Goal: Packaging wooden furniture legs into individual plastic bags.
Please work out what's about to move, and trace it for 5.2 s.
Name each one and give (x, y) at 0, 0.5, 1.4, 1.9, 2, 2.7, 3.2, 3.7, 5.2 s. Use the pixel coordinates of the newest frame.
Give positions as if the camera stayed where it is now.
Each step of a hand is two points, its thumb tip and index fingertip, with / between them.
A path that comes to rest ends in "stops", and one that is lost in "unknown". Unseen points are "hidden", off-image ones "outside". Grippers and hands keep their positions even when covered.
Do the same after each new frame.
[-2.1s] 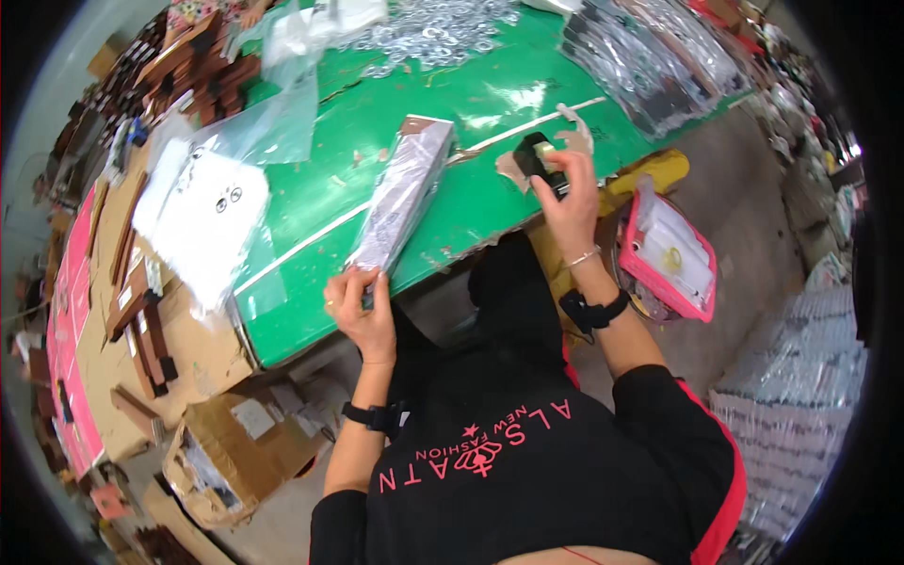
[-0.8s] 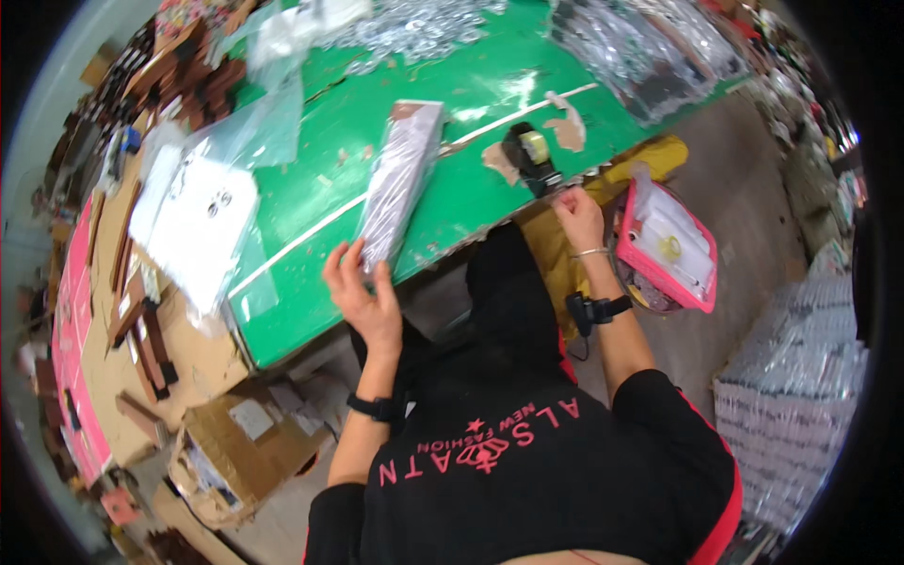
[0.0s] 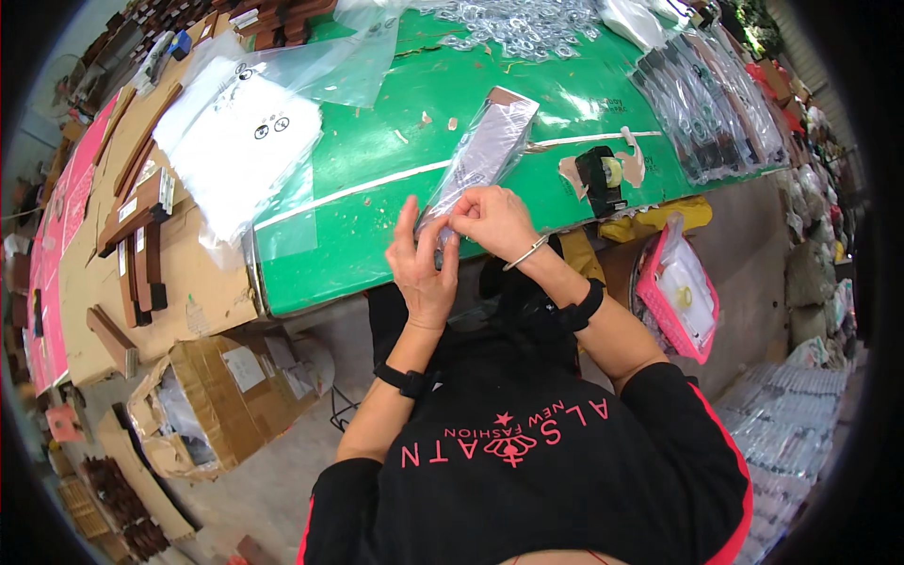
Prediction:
plastic-wrapped pack of wooden legs: (480, 160) (487, 160) (504, 161) (515, 153) (514, 152) (515, 150) (498, 157) (504, 151) (472, 188)
left hand: (452, 238)/(436, 214) (451, 240)/(442, 222) (444, 236)/(423, 207) (468, 206)/(463, 153) (463, 204)/(463, 153) (475, 206)/(455, 150) (482, 169)/(473, 125) (484, 169)/(479, 119) (385, 177)/(396, 152)
right hand: (450, 219)/(461, 215) (465, 238)/(478, 222) (595, 198)/(619, 187) (598, 192)/(618, 184) (606, 206)/(620, 198) (588, 233)/(592, 237) (528, 171)/(528, 174) (489, 152)/(491, 153) (472, 240)/(477, 196)

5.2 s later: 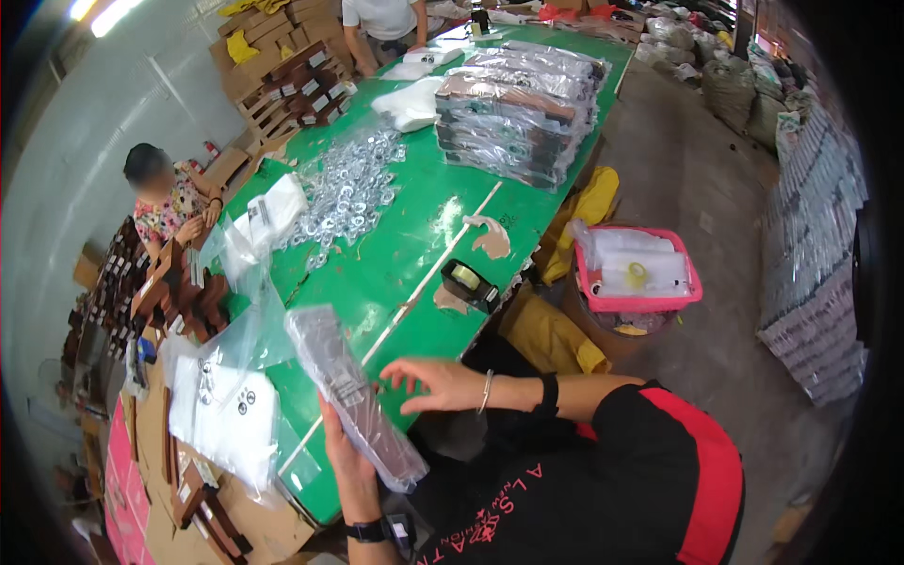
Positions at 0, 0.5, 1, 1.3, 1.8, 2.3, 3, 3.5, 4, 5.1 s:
plastic-wrapped pack of wooden legs: (353, 398) (413, 358) (453, 353) (465, 393) (483, 176) (498, 166) (491, 184) stops
small translucent plastic sheet: hidden hidden hidden hidden hidden hidden outside outside (339, 460) (328, 405)
left hand: (323, 407)/(324, 380) (384, 358)/(395, 330) (422, 340)/(440, 317) (437, 344)/(475, 336) (384, 391)/(391, 366) outside outside (274, 524)/(272, 521) (313, 470)/(310, 463) (374, 430)/(343, 407)
right hand: (405, 409)/(389, 377) (471, 379)/(459, 363) (512, 309)/(483, 255) (519, 334)/(469, 309) (519, 200)/(507, 169) (490, 170)/(482, 153) (345, 388)/(335, 385) (313, 547)/(284, 523) (320, 422)/(326, 419) (371, 392)/(344, 375)

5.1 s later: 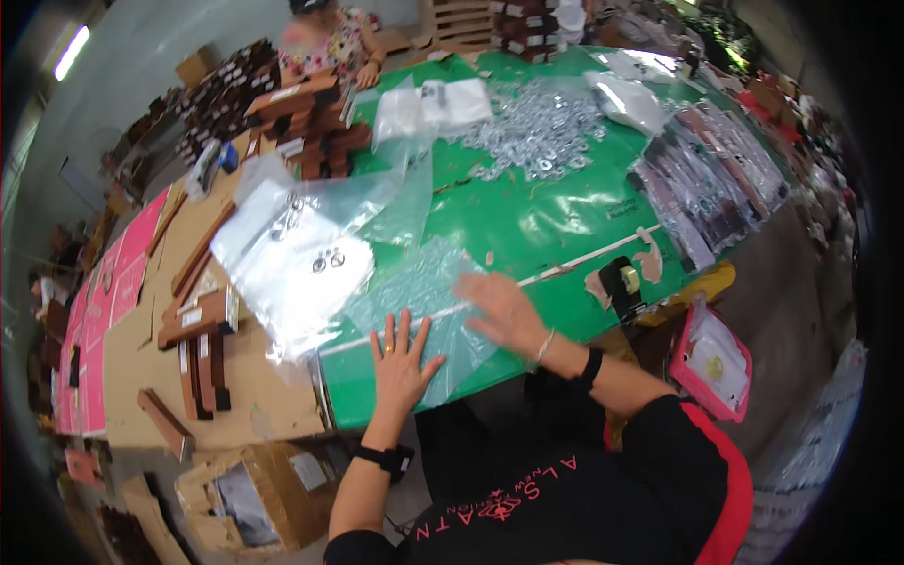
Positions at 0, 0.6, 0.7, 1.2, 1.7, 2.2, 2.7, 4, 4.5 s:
small translucent plastic sheet: (424, 314) (438, 309) (438, 309) (438, 309) (438, 309) (438, 309) (438, 309) (438, 309) (423, 337)
brown wooden leg with label: (195, 319) (195, 319) (195, 319) (195, 319) (195, 319) (195, 319) (195, 319) (351, 272) (409, 283)
right hand: (471, 325)/(460, 294) (513, 331)/(511, 314) (513, 334)/(511, 320) (513, 336)/(509, 327) (513, 333)/(513, 321) (514, 335)/(511, 322) (489, 353)/(480, 338) (398, 354)/(402, 263) (459, 326)/(448, 265)

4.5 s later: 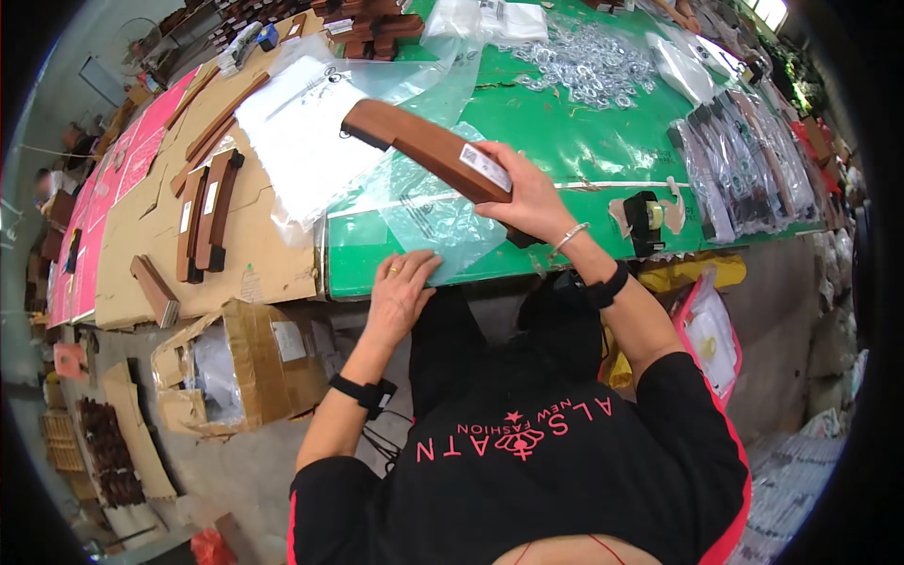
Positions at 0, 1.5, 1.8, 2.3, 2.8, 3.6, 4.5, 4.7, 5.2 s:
small translucent plastic sheet: (441, 215) (441, 185) (437, 184) (438, 188) (448, 191) (455, 228) (441, 181) (461, 173) (443, 222)
brown wooden leg with label: (441, 153) (434, 210) (436, 208) (439, 234) (544, 113) (478, 170) (461, 135) (492, 124) (432, 178)
brown wooden leg: hidden (441, 222) (443, 222) (479, 172) (518, 120) (458, 199) (447, 213) stops
brown wooden leg: hidden (445, 232) (449, 233) (432, 218) (432, 218) hidden hidden hidden hidden
left hand: (431, 296)/(439, 257) (466, 280)/(458, 246) (474, 289)/(463, 244) (472, 289)/(462, 248) (460, 282)/(461, 255) (439, 185)/(442, 165) (411, 181)/(399, 159) (444, 168)/(423, 151) (462, 262)/(468, 254)
right hand: (481, 209)/(482, 146) (484, 234)/(458, 191) (487, 231)/(457, 187) (490, 239)/(458, 204) (534, 156)/(533, 127) (528, 225)/(508, 166) (504, 196)/(498, 140) (528, 188)/(532, 134) (481, 217)/(458, 155)

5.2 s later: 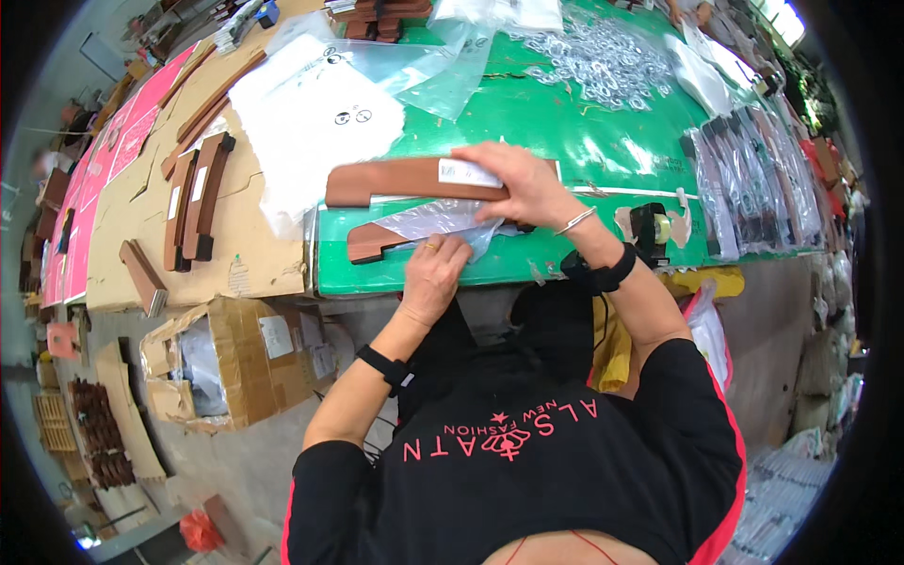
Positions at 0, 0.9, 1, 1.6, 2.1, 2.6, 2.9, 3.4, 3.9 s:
small translucent plastic sheet: (441, 220) (493, 237) stops
brown wooden leg with label: (431, 178) (466, 205) (464, 201) (477, 192) (482, 195) (482, 192) (482, 192) (482, 192) (490, 202)
clear printed plastic bag: hidden hidden hidden (350, 90) (364, 83) (391, 80) (317, 127) (323, 127) (276, 29)
left hand: (459, 262)/(465, 254) (341, 154)/(328, 149) (344, 155)/(334, 154) (396, 122)/(387, 93) (394, 83)/(387, 84) (383, 94)/(395, 81) (224, 134)/(233, 111) (410, 137)/(394, 103) (202, 52)/(209, 37)
right hand: (482, 218)/(460, 151) (500, 232)/(485, 171) (504, 215)/(497, 158) (523, 191)/(521, 160) (540, 195)/(538, 169) (545, 187)/(540, 165) (533, 184)/(525, 164) (537, 194)/(531, 175) (540, 216)/(532, 194)

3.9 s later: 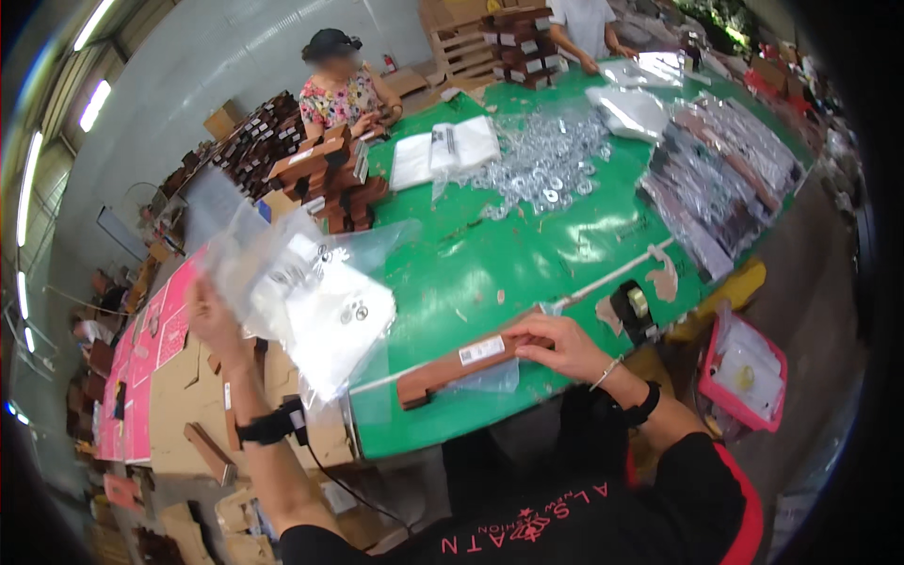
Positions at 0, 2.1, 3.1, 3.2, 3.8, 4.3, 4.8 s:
small translucent plastic sheet: (487, 379) hidden (466, 361) (462, 379) (483, 388) (511, 453) (538, 464)
brown wooden leg with label: (469, 359) (477, 353) (471, 372) (479, 389) (473, 404) (485, 401) (490, 362)
clear printed plastic bag: (261, 261) (456, 376) (338, 381) (337, 374) (334, 350) (402, 366) (458, 349)
left hand: (212, 291)/(213, 276) (446, 442)/(437, 426) (354, 441)/(350, 428) (352, 441)/(350, 429) (317, 397)/(329, 390) (473, 393)/(470, 355) (498, 430)/(499, 390)
right hand: (516, 352)/(504, 336) (478, 418)/(469, 406) (505, 372)/(499, 338) (510, 390)/(500, 360) (526, 435)/(502, 390) (489, 428)/(495, 401) (502, 392)/(489, 373)

